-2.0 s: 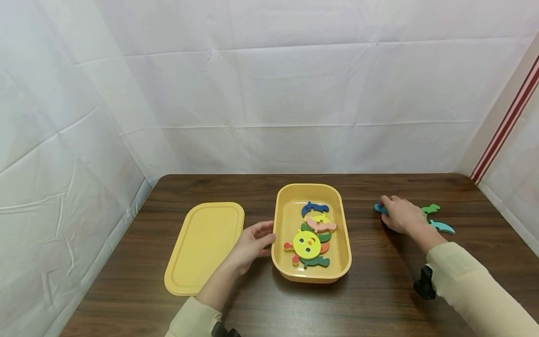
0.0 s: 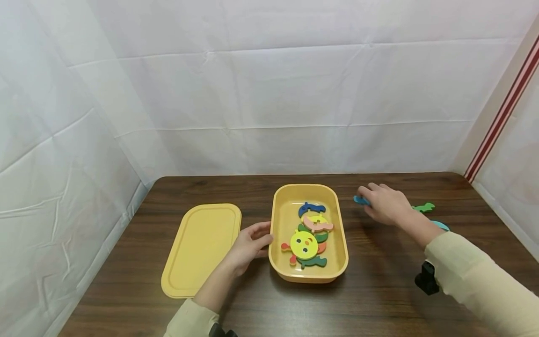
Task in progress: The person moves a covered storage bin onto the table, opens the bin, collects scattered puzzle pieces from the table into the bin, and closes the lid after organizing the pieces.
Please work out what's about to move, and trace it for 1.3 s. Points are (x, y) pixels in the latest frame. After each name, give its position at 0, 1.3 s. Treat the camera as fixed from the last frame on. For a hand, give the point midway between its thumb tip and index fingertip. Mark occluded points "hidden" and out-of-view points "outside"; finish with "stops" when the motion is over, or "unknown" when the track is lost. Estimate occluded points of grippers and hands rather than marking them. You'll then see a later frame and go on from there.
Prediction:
medium blue puzzle piece: (362, 200) (332, 198)
right hand: (353, 201) (324, 197)

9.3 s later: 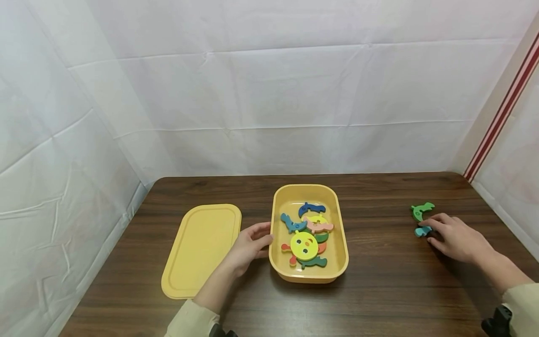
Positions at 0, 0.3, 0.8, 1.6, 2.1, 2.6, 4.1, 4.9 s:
turquoise puzzle piece: (424, 230) (428, 233) (427, 234) (421, 234) (419, 234) (415, 231) (380, 214) (365, 205)
right hand: (412, 229) (413, 230) (410, 231) (408, 233) (408, 232) (404, 229) (373, 213) (358, 204)

